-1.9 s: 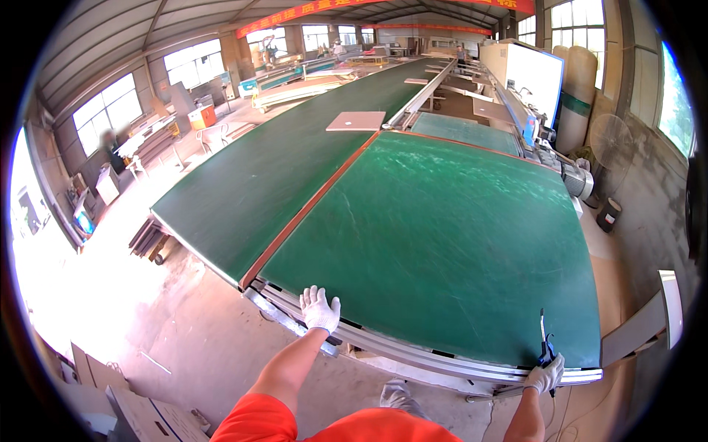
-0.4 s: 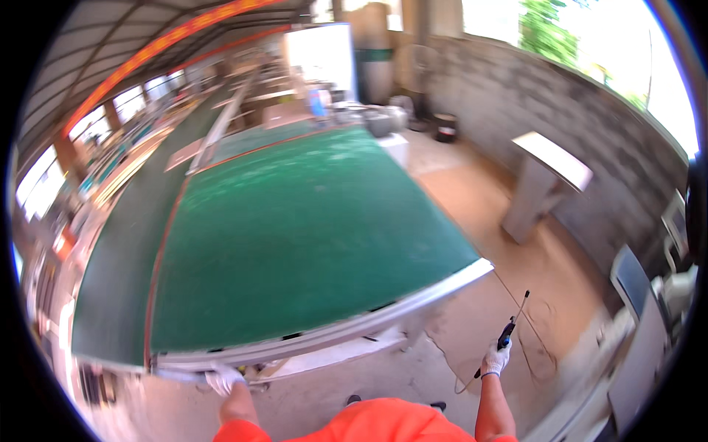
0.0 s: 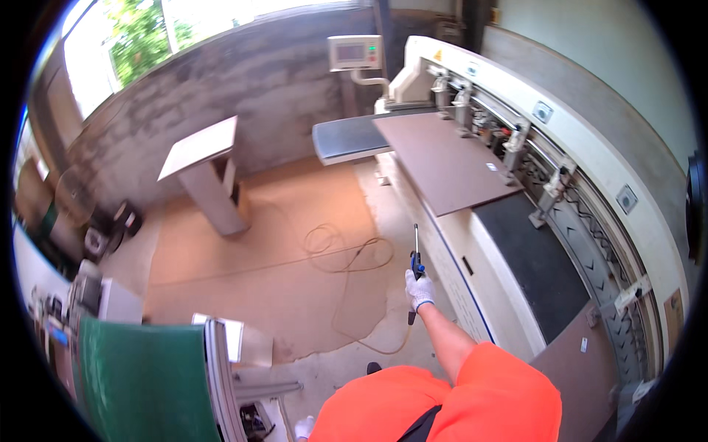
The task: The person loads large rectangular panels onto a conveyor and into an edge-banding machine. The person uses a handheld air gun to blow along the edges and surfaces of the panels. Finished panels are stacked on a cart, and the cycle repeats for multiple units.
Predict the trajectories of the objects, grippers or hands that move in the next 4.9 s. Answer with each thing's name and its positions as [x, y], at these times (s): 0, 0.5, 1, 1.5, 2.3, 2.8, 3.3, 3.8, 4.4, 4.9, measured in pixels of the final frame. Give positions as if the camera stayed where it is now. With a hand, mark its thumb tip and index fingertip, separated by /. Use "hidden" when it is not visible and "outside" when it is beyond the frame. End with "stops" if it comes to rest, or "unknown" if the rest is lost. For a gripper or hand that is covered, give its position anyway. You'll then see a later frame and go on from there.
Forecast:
blue and black air gun: [417, 266] [476, 306] [464, 300] [459, 281] [476, 252] [454, 214] [442, 202] [459, 208] [537, 162] [491, 235]
large brown panel with white label: [442, 160] [442, 160] [442, 160] [442, 160] [443, 160] [405, 173] [413, 167] [426, 166] [431, 177] [427, 178]
left hand: [309, 410]/[307, 414] [305, 305]/[304, 308] [366, 251]/[364, 256] [436, 224]/[434, 232] [441, 222]/[440, 227] [329, 203]/[331, 206] [345, 192]/[342, 195] [366, 181]/[363, 184] [365, 185]/[363, 188] [362, 184]/[360, 190]
right hand: [408, 272]/[411, 277] [466, 306]/[460, 316] [449, 295]/[445, 307] [452, 278]/[452, 289] [470, 249]/[470, 260] [453, 208]/[448, 214] [438, 197]/[434, 202] [455, 199]/[451, 204] [529, 159]/[537, 164] [490, 230]/[494, 237]

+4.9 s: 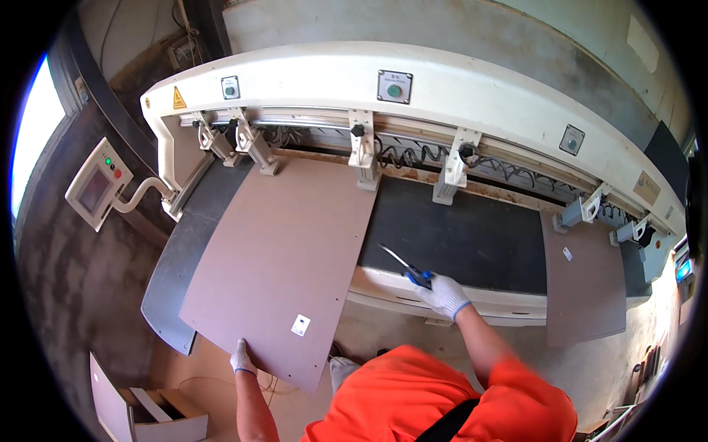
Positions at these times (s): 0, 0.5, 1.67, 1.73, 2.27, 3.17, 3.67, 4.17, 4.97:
blue and black air gun: [418, 277] [433, 274] [541, 347] [533, 342] [518, 290] [503, 269] [492, 271] hidden hidden
left hand: [240, 338]/[245, 340] [270, 354]/[271, 356] outside outside [445, 420]/[443, 422] outside [534, 424]/[535, 423] [527, 425]/[527, 423] [515, 427]/[516, 425]
right hand: [420, 285]/[426, 280] [429, 283]/[438, 285] [538, 354]/[538, 358] [531, 352]/[530, 355] [516, 296]/[515, 300] [499, 262]/[501, 273] [489, 254]/[485, 264] [491, 259]/[486, 272] [492, 258]/[490, 268]

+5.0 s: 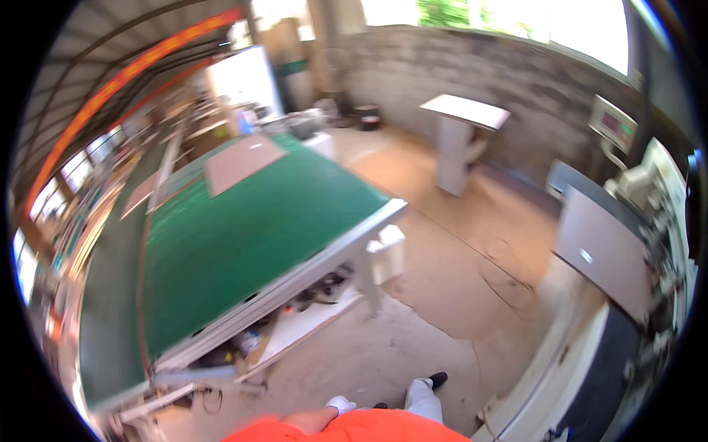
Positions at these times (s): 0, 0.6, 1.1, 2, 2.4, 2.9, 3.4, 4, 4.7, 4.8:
blue and black air gun: hidden [553, 440] [546, 345] [578, 369] [594, 392] hidden hidden hidden hidden hidden
large brown panel with white label: [606, 249] [606, 249] [606, 249] [600, 243] [580, 244] [506, 227] [153, 288] hidden hidden hidden
left hand: [354, 405]/[348, 408] [421, 329]/[417, 334] [527, 261]/[521, 266] [551, 251]/[550, 254] [504, 257]/[505, 258] [381, 270]/[377, 289] [189, 400]/[196, 394] unknown
right hand: [566, 425]/[556, 426] [555, 430]/[549, 433] [543, 338]/[540, 350] [578, 357]/[571, 368] [591, 337]/[590, 352] [575, 283]/[573, 282] [437, 236]/[429, 216] [120, 302]/[122, 307] unknown

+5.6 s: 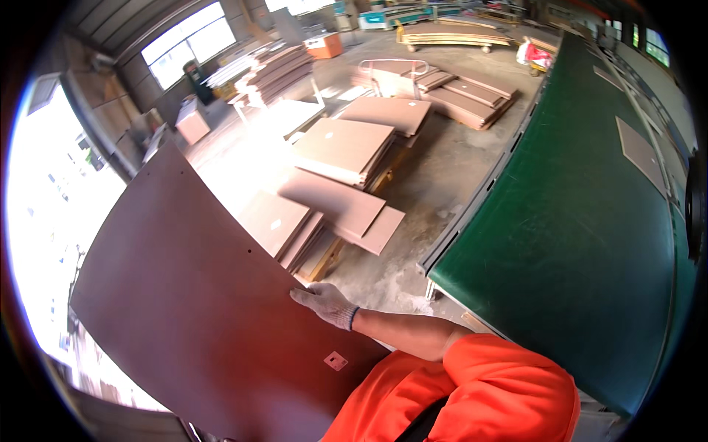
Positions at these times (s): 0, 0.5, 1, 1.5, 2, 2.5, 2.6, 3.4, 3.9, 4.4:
large brown panel with white label: [205, 309] [256, 198] [343, 140] [409, 132] [408, 136] [398, 132] [398, 128] [385, 110] stops
left hand: [220, 397]/[226, 393] [205, 276]/[210, 280] [272, 173]/[276, 182] [350, 135]/[352, 145] [366, 130]/[366, 138] [368, 124]/[368, 132] [375, 123]/[377, 131] [408, 118]/[412, 119] [439, 125]/[442, 126] [449, 158]/[449, 160]
right hand: [296, 292]/[307, 306] [344, 179]/[346, 193] [401, 136]/[402, 143] [457, 116]/[459, 121] [445, 113]/[452, 119] [430, 103]/[437, 107] [430, 98]/[436, 102] [425, 88]/[427, 89] [435, 109]/[437, 110] [415, 134]/[414, 136]

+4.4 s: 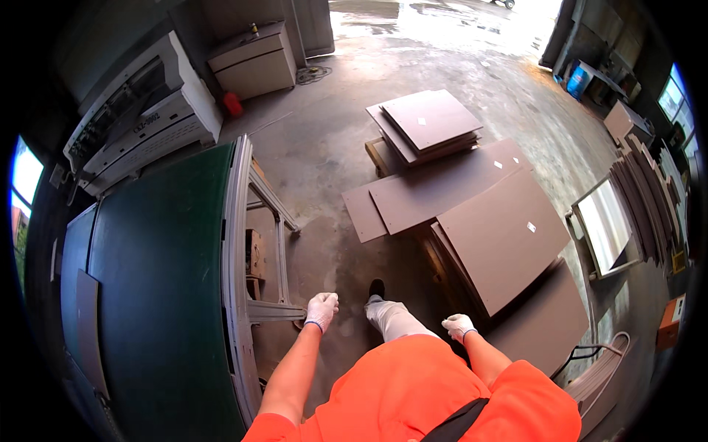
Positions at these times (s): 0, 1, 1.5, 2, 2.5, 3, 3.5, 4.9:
blue and black air gun: hidden hidden hidden [104, 136] [104, 136] [104, 136] [104, 136] [66, 202]
left hand: [334, 294]/[334, 296] [193, 169]/[178, 179] [167, 189]/[159, 204] [144, 211]/[143, 225] [122, 210]/[121, 221] [95, 213]/[94, 218] [82, 187]/[81, 191] [65, 208]/[67, 207]
right hand: [442, 323]/[445, 324] [344, 143]/[344, 143] [296, 97]/[297, 99] [210, 127]/[211, 128] [181, 135]/[182, 133] [134, 160]/[134, 160] [128, 159]/[129, 159] [72, 193]/[72, 194]

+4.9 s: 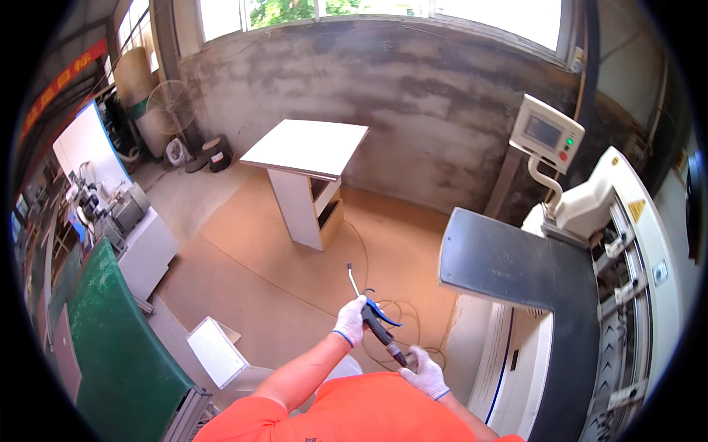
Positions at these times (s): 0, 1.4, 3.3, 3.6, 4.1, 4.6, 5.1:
blue and black air gun: [375, 320] [359, 201] [536, 364] [557, 362] [545, 367] [616, 340] [637, 326]
brown panel with yellow tape strips: [306, 147] [306, 155] [504, 253] [545, 282] [562, 286] stops
left hand: [364, 297]/[372, 301] [326, 207]/[330, 211] [387, 266]/[396, 265] [461, 327]/[462, 328] [504, 332]/[502, 331] [507, 325]/[505, 326] [461, 323]/[457, 328]
right hand: [405, 369]/[414, 351] [357, 198]/[348, 205] [537, 347]/[537, 351] [555, 348]/[554, 355] [551, 358]/[544, 363] [625, 315]/[627, 323] [635, 310]/[631, 323]

